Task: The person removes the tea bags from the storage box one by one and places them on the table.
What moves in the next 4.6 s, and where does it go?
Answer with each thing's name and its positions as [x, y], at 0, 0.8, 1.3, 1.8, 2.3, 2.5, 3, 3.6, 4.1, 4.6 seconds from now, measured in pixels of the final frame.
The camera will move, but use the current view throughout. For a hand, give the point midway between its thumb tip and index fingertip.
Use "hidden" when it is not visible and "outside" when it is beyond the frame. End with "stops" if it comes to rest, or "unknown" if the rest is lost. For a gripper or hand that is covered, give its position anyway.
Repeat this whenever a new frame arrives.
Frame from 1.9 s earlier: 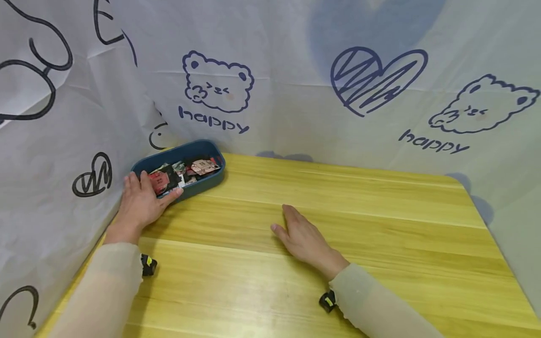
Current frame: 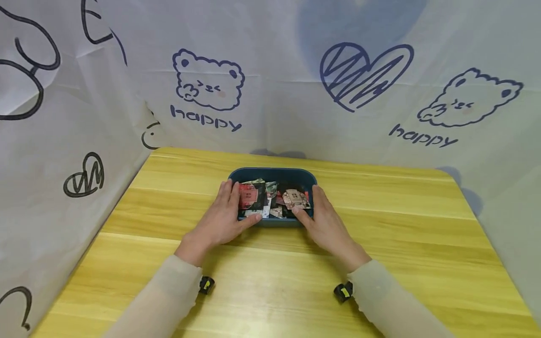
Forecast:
black and beige tea bag: [293, 197] [293, 197] [293, 197] [293, 197] [293, 197] [293, 197] [285, 186] [281, 190] stops

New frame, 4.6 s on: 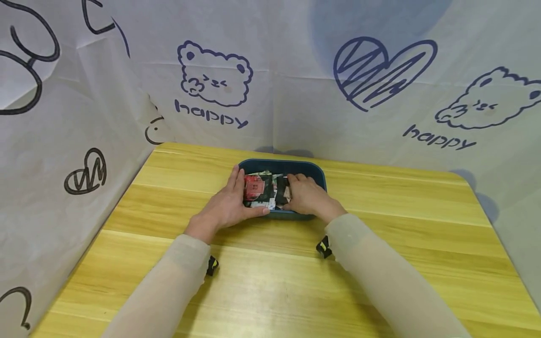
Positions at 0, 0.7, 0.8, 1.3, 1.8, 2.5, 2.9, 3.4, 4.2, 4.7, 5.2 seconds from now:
black and beige tea bag: [285, 191] [286, 189] [287, 189] [312, 166] [346, 171] [342, 186] [338, 189] [338, 189] [349, 192] stops
right hand: [283, 189] [284, 189] [283, 187] [304, 168] [341, 165] [342, 179] [338, 182] [339, 181] [295, 171] [283, 187] [281, 188]

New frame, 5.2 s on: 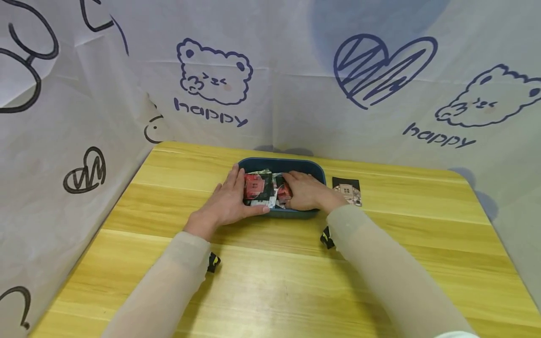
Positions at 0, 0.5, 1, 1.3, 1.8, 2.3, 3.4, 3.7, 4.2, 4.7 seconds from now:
black and dark red tea bag: [285, 192] [284, 191] [284, 190] [285, 190] [295, 184] [310, 181] [377, 184] [378, 191] [374, 193] [372, 194]
right hand: [280, 186] [280, 188] [281, 188] [281, 185] [291, 178] [304, 176] [367, 183] [368, 190] [363, 192] [361, 193]

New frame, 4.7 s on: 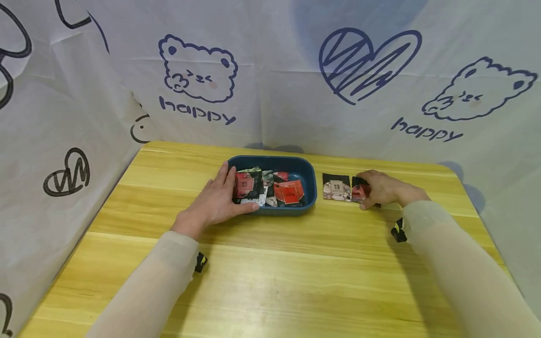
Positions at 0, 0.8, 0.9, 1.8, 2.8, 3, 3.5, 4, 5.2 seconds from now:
black and bright red tea bag: [288, 192] [288, 192] [288, 192] [283, 192] [280, 188] [279, 188] [279, 188] [280, 188] [281, 182]
right hand: [351, 189] [347, 180] [342, 174] [287, 191] [278, 187] [278, 187] [278, 188] [278, 188] [279, 181]

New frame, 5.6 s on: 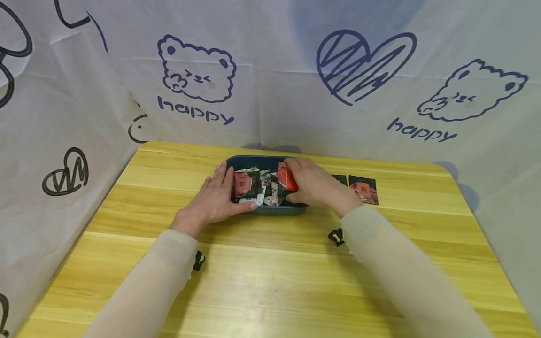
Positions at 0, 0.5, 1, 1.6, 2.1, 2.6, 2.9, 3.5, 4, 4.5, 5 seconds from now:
black and bright red tea bag: [287, 178] [309, 175] [356, 176] [389, 189] stops
right hand: [282, 178] [302, 175] [345, 177] [379, 186] [380, 188] [379, 189] [378, 190] [377, 191] [368, 181] [302, 169] [251, 181]

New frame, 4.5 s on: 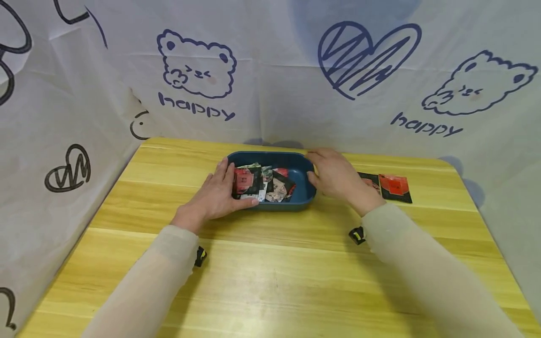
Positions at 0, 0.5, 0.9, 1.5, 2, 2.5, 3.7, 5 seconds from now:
black and pink tea bag: [247, 180] [247, 180] [246, 176] [248, 177] [244, 177] [251, 177] [274, 182] [273, 182]
right hand: [303, 165] [252, 178] [251, 182] [261, 180] [242, 181] [256, 180] [283, 181] [269, 181]

